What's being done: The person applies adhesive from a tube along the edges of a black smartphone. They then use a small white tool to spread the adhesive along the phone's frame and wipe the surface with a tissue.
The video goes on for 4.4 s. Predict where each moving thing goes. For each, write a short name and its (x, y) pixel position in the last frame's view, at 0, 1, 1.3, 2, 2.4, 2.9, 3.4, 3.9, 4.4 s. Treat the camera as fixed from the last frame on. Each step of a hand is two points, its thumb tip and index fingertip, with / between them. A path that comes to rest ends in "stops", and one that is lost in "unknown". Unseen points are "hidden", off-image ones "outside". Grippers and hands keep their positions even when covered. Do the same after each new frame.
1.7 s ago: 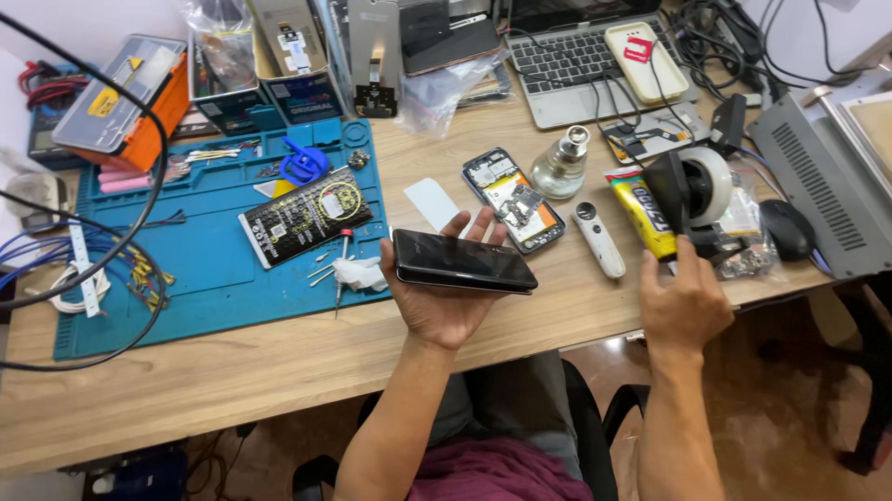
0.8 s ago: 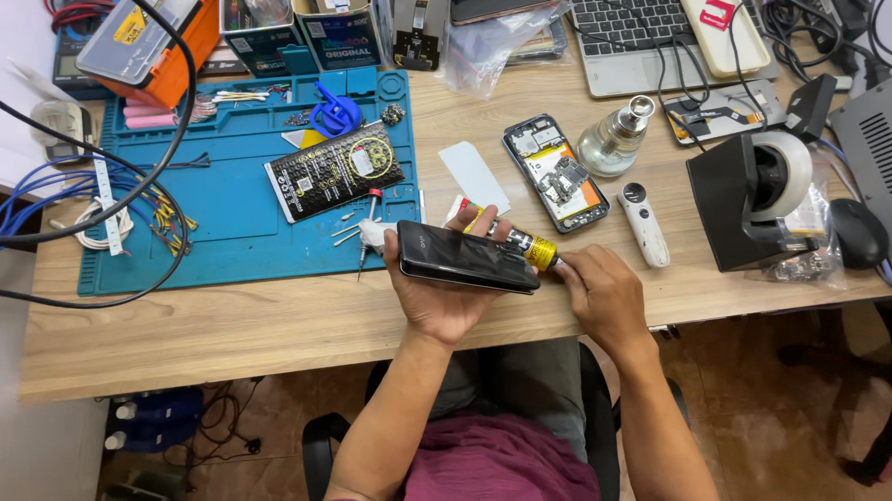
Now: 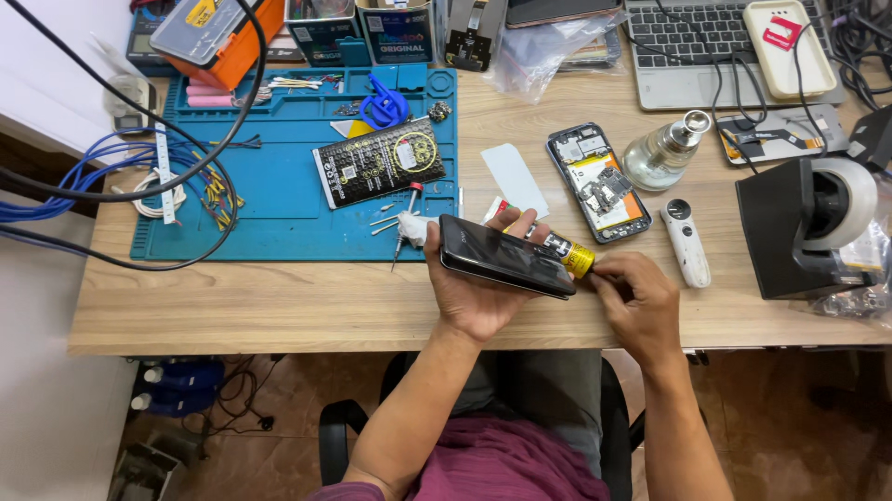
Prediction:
small tube cap: hidden (639, 277) (638, 268) hidden hidden hidden (639, 258) stops
crumpled white tissue: (413, 227) (413, 227) (413, 227) (413, 227) (409, 231) (475, 183) (512, 185) stops
left hand: (433, 223)/(514, 210) (434, 223)/(513, 204) (434, 223)/(513, 205) (424, 231)/(507, 220) (424, 233)/(489, 225) (422, 232)/(501, 219) (424, 237)/(507, 216) stops
right hand: (590, 272)/(593, 267) (628, 279)/(638, 260) (632, 269)/(635, 252) (553, 232)/(561, 239) (409, 225)/(383, 222) (474, 168)/(474, 156) (614, 277)/(611, 266) (609, 277)/(611, 277) (613, 281)/(613, 269)

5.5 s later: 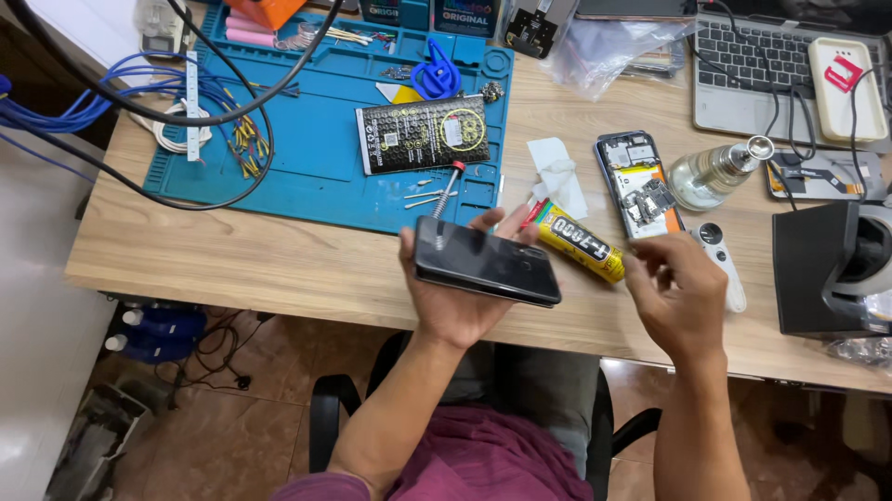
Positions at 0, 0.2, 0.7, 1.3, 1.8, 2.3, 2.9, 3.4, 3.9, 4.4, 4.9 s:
black smartphone: (486, 262) (433, 261) (427, 259) (453, 257) (495, 254) (509, 253) (508, 256) (509, 255) (509, 255) (515, 257) (559, 251)
crumpled white tissue: (556, 182) (556, 182) (574, 169) (599, 197) (648, 231) (760, 143) (749, 148) (800, 162) (732, 257) (683, 302) (660, 306)
left hand: (405, 230)/(498, 216) (347, 243)/(441, 207) (346, 242)/(434, 206) (378, 234)/(461, 207) (422, 226)/(510, 203) (441, 219)/(526, 202) (436, 222)/(525, 206) (433, 223)/(526, 208) (435, 222)/(526, 207) (444, 222)/(533, 208) (489, 211)/(579, 202)
right hand: (630, 256)/(632, 251) (569, 209)/(564, 193) (588, 166)/(581, 161) (605, 186)/(612, 183) (659, 200)/(664, 200) (786, 143)/(779, 140) (779, 150)/(761, 146) (824, 146)/(810, 137) (730, 229)/(731, 216) (684, 267)/(680, 270) (662, 284)/(659, 273)

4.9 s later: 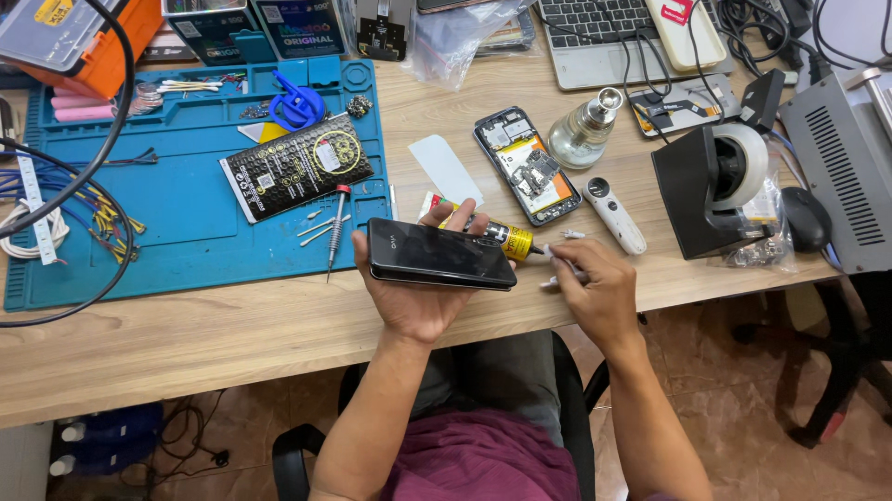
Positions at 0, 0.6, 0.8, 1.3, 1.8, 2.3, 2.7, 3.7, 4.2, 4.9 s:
crumpled white tissue: (563, 274) (556, 272) (550, 277) (552, 279) (562, 279) (568, 280) (558, 284) (550, 279) (551, 290) (561, 290)
right hand: (553, 255)/(547, 246) (544, 257)/(544, 253) (542, 256)/(543, 256) (549, 261)/(552, 263) (572, 256)/(572, 263) (564, 248)/(558, 241) (555, 259)/(552, 247) (552, 248)/(558, 245) (555, 256)/(558, 253) (570, 261)/(573, 258)

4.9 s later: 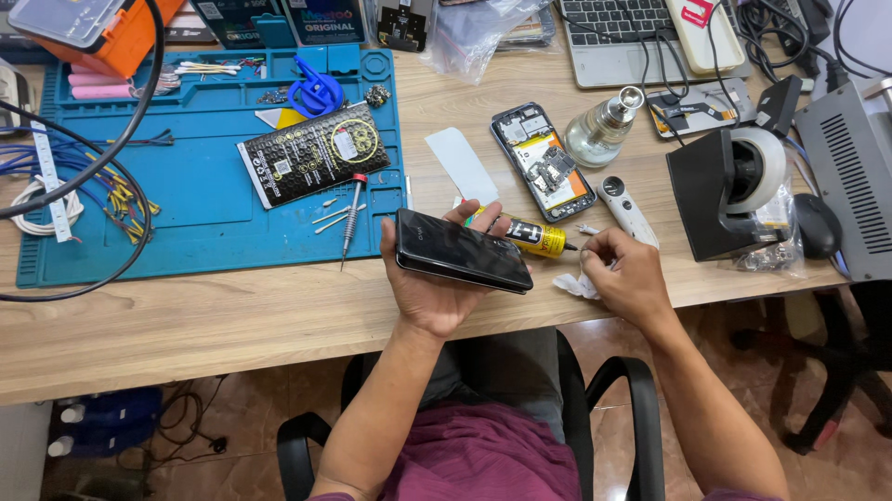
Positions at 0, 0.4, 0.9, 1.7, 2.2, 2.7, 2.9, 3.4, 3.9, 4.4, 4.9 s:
black smartphone: (463, 252) (459, 250) (403, 251) (379, 255) (383, 252) (412, 252) (416, 257) (410, 251) (445, 139) (420, 124) (411, 129)
yellow T-7000 adhesive tube: (517, 231) (517, 230) (510, 228) (487, 228) (582, 189) (563, 248) (559, 251) (563, 287) (611, 220) (540, 155) (527, 164)
crumpled white tissue: (576, 284) (602, 266) (584, 230) (479, 167) stops
left hand: (384, 219)/(472, 200) (383, 221)/(470, 198) (312, 236)/(406, 195) (290, 251)/(370, 206) (295, 252)/(371, 204) (333, 257)/(396, 200) (338, 264)/(398, 201) (358, 264)/(398, 200) (373, 126)/(437, 90) (360, 119)/(411, 89) (353, 128)/(406, 96)
right hand: (585, 255)/(588, 253) (613, 240)/(615, 240) (593, 200)/(600, 203) (506, 265)/(496, 207) (586, 224)/(599, 155) (573, 269)/(569, 215) (568, 272)/(564, 220) (631, 260)/(566, 249) (707, 213)/(622, 182) (610, 133)/(548, 127) (600, 139)/(534, 134)

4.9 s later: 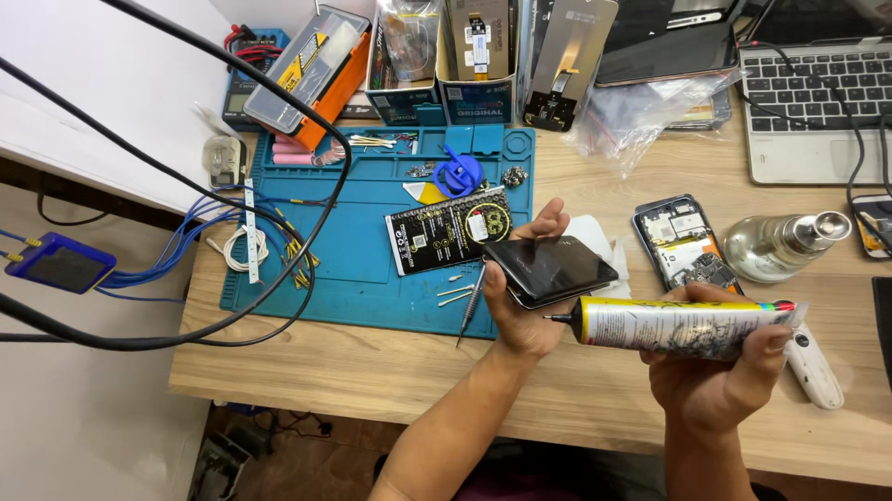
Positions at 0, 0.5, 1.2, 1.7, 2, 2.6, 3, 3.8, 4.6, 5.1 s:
black smartphone: (549, 269) (543, 262) (543, 264) (543, 266) (546, 267) (545, 269) (543, 270) (490, 268) (479, 270) (471, 269)
yellow T-7000 adhesive tube: (677, 327) (668, 321) (667, 322) (664, 324) (662, 327) (659, 327) (651, 325) (599, 309) (593, 311) (592, 305)
left hand: (493, 266)/(549, 230) (499, 265)/(543, 226) (499, 267)/(544, 224) (496, 266)/(544, 227) (498, 267)/(545, 226) (494, 267)/(546, 228) (486, 267)/(548, 231) (428, 265)/(494, 229) (411, 268)/(484, 230) (403, 268)/(475, 229)
right hand: (782, 332)/(690, 290) (770, 326)/(674, 292) (760, 329)/(673, 295) (752, 329)/(677, 291) (753, 326)/(677, 294) (751, 321)/(673, 294) (740, 316)/(667, 292) (673, 299)/(613, 274) (666, 299)/(605, 276) (665, 293)/(606, 271)

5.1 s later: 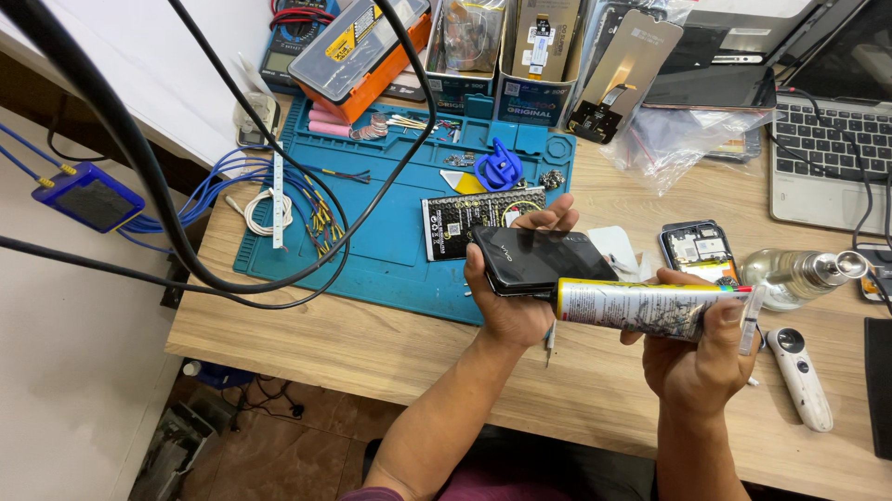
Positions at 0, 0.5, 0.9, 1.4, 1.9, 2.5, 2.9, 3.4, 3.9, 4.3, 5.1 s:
yellow T-7000 adhesive tube: (649, 308) (654, 308) (652, 308) (654, 311) (660, 314) (673, 314) (681, 315) (687, 314) (695, 315) (699, 314) (711, 311)
right hand: (732, 302)/(663, 278) (734, 304)/(666, 279) (732, 303)/(663, 278) (733, 313)/(672, 287) (740, 315)/(678, 286) (751, 315)/(691, 291) (759, 316)/(699, 293) (768, 317)/(707, 292) (773, 316)/(714, 293) (780, 316)/(723, 293) (792, 305)/(733, 295)

